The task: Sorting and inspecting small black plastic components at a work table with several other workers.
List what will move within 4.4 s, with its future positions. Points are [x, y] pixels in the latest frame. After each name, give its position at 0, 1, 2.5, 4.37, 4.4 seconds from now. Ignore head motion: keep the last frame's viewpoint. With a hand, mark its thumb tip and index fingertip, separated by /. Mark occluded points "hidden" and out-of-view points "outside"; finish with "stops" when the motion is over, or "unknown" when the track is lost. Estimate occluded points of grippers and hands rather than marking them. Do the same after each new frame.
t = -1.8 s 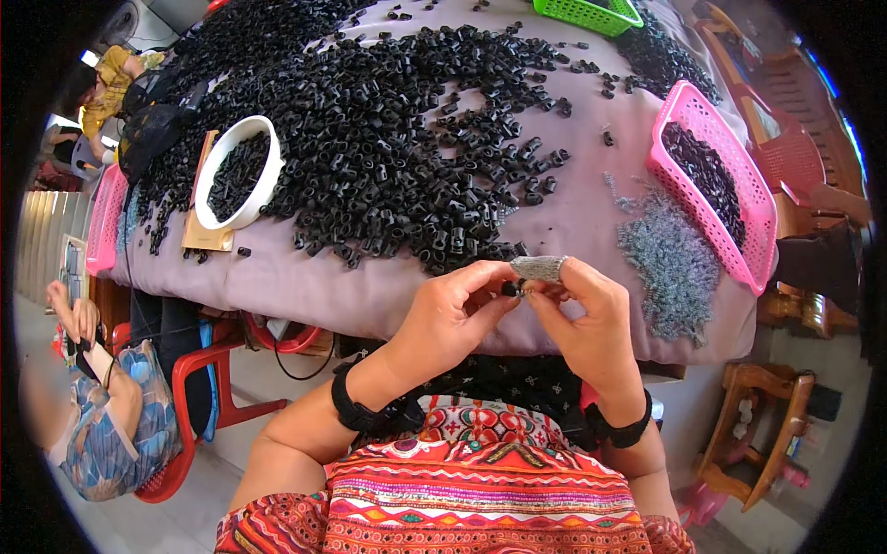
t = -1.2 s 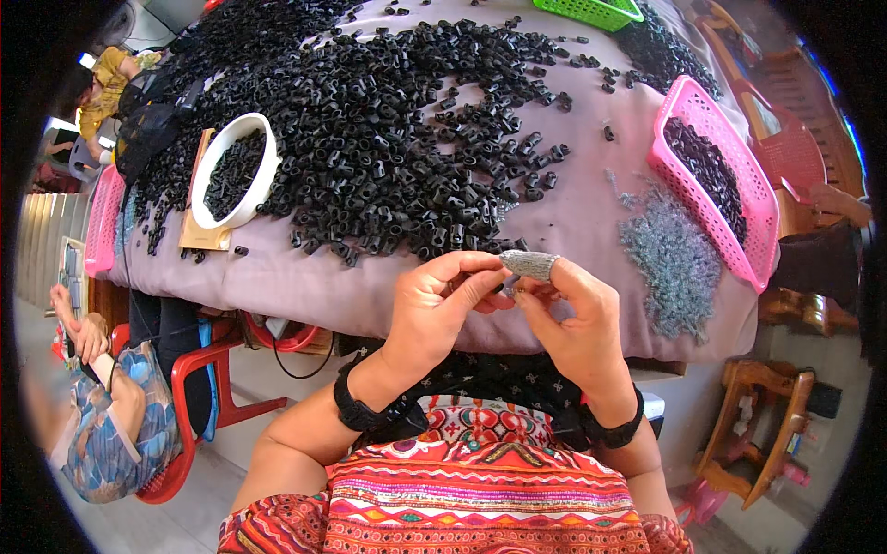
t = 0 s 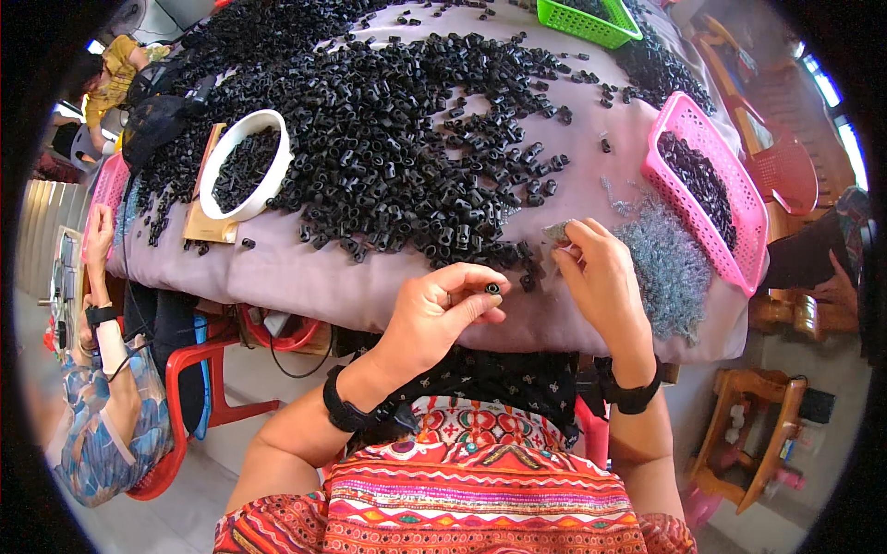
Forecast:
small black plastic cap: [492, 288] [474, 267] [474, 269] [485, 278] [484, 278]
left hand: [491, 298]/[502, 281] [469, 277]/[481, 261] [472, 282]/[481, 264] [481, 287]/[490, 267] [480, 288]/[490, 268]
right hand: [564, 253]/[572, 245] [559, 186]/[563, 178] [478, 208]/[473, 188] [467, 175]/[462, 162] [465, 181]/[459, 167]

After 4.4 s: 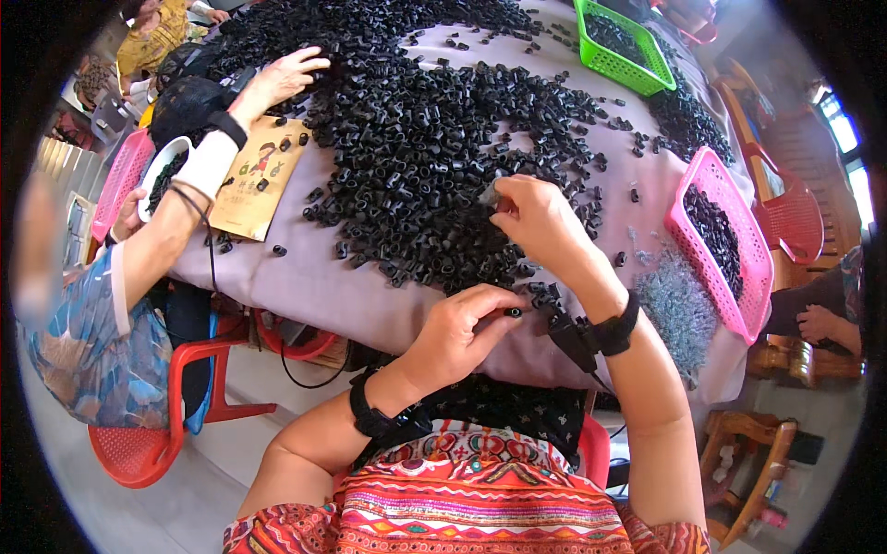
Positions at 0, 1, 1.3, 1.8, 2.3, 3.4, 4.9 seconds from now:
left hand: [509, 322]/[521, 303] [511, 321]/[520, 303] [512, 323]/[521, 305] [508, 315]/[514, 297] [511, 319]/[513, 301] [519, 303]/[529, 302] [416, 223]/[382, 178]
right hand: [503, 215]/[499, 201] [497, 190]/[492, 179] [485, 210]/[479, 196] [538, 236]/[543, 226] [530, 303]/[534, 293] [515, 322]/[524, 277] [512, 324]/[543, 316]

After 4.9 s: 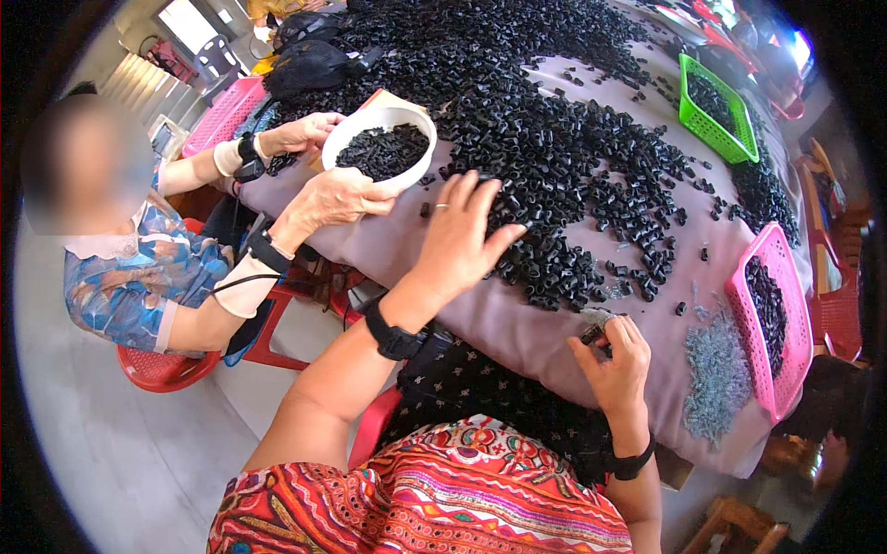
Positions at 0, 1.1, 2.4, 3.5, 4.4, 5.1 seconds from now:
small black plastic cap: [592, 334] [590, 339] [589, 338] [615, 336] hidden hidden
left hand: [513, 230]/[493, 181] [508, 246]/[483, 196] [474, 222]/[458, 184] [562, 343]/[570, 254] [570, 365]/[602, 341] [585, 349]/[591, 335]
right hand: [574, 343]/[603, 342] [574, 345]/[600, 339] [573, 346]/[596, 337] [595, 342]/[616, 321] [691, 328]/[697, 322] [694, 300]/[700, 292]

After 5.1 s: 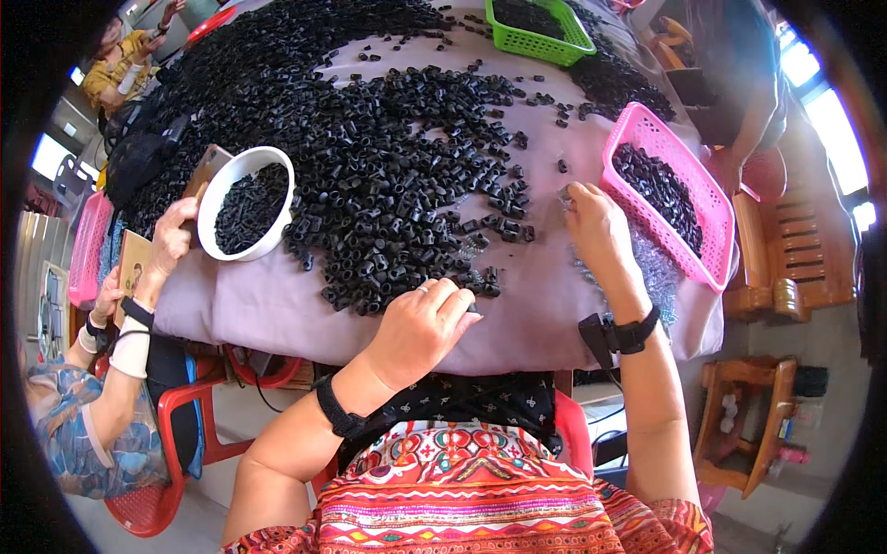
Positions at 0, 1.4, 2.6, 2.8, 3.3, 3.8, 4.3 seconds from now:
small black plastic cap: hidden [463, 303] [454, 303] [450, 307] [442, 313] stops
left hand: [469, 318]/[467, 303] [465, 313]/[463, 293] [458, 310]/[461, 304] [451, 318]/[454, 309] [442, 324]/[444, 313] stops
right hand: [572, 215]/[575, 204] [485, 307]/[480, 279] [480, 302]/[467, 272] [471, 257]/[466, 236] [501, 241]/[501, 230] [444, 272]/[443, 261] [469, 251]/[470, 243]

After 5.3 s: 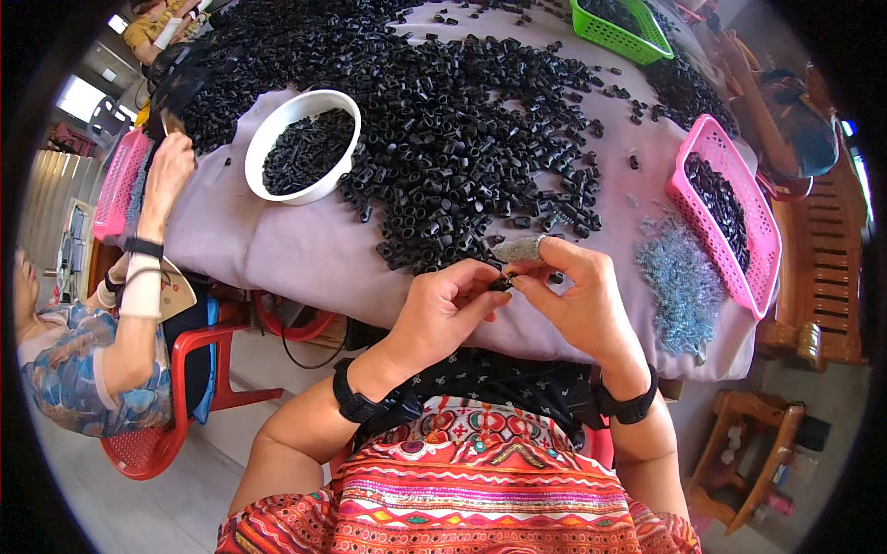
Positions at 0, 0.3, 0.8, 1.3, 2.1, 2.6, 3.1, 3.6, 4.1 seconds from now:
small black plastic cap: [500, 284] [500, 286] [498, 282] hidden hidden hidden [507, 257] [497, 256] [459, 238]
left hand: [501, 297]/[501, 284] [498, 298]/[500, 285] [495, 283]/[503, 276] [504, 268]/[513, 268] [507, 248]/[524, 249] [508, 259]/[524, 263] [504, 259]/[522, 265] [493, 259]/[511, 262] [462, 239]/[473, 237]
right hand: [521, 281]/[528, 265] [518, 282]/[523, 270] [511, 301]/[513, 280] [502, 286]/[518, 267] [504, 283]/[517, 227] [533, 290]/[538, 271] [598, 411]/[547, 421] [664, 514]/[630, 498] [775, 388]/[780, 373]

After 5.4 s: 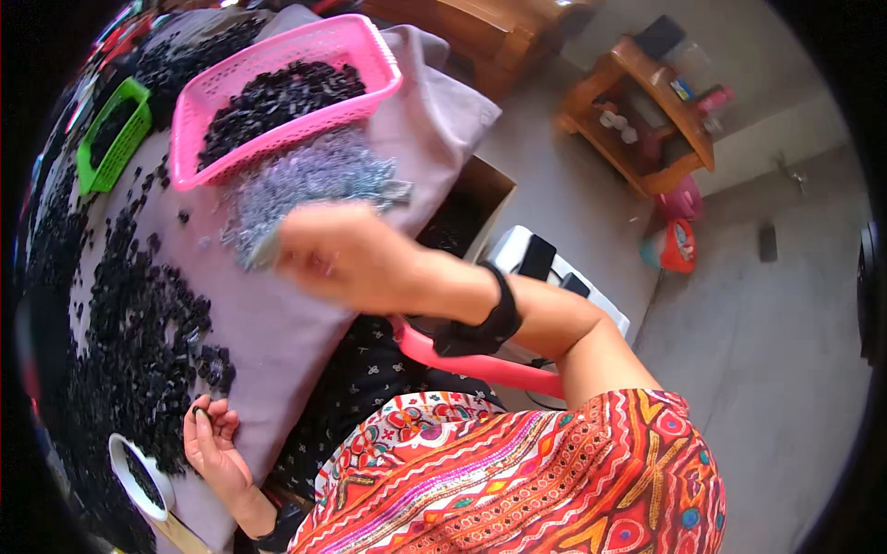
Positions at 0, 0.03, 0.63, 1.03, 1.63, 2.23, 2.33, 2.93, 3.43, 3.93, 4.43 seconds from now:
small black plastic cap: [200, 411] [199, 412] [231, 403] [236, 403] hidden hidden hidden hidden hidden hidden hidden
small black plastic cap: hidden hidden hidden hidden hidden [220, 412] [220, 413] [214, 419] [221, 239] hidden hidden
left hand: [195, 414]/[199, 397] [196, 415]/[199, 397] [235, 409]/[236, 395] [229, 413]/[238, 393] [236, 425]/[215, 416] [227, 417]/[213, 412] [226, 419]/[213, 413] [221, 422]/[207, 423] [218, 421]/[203, 418] [228, 415]/[210, 408] [239, 412]/[222, 403]
right hand: [308, 248]/[297, 236] [271, 306]/[263, 295] [247, 403]/[220, 391] [253, 406]/[221, 394] [247, 300]/[236, 292] [256, 313]/[244, 303] [258, 309]/[247, 299] [231, 404]/[217, 408] [226, 240]/[205, 231] [247, 172]/[234, 160] [251, 343]/[236, 340]

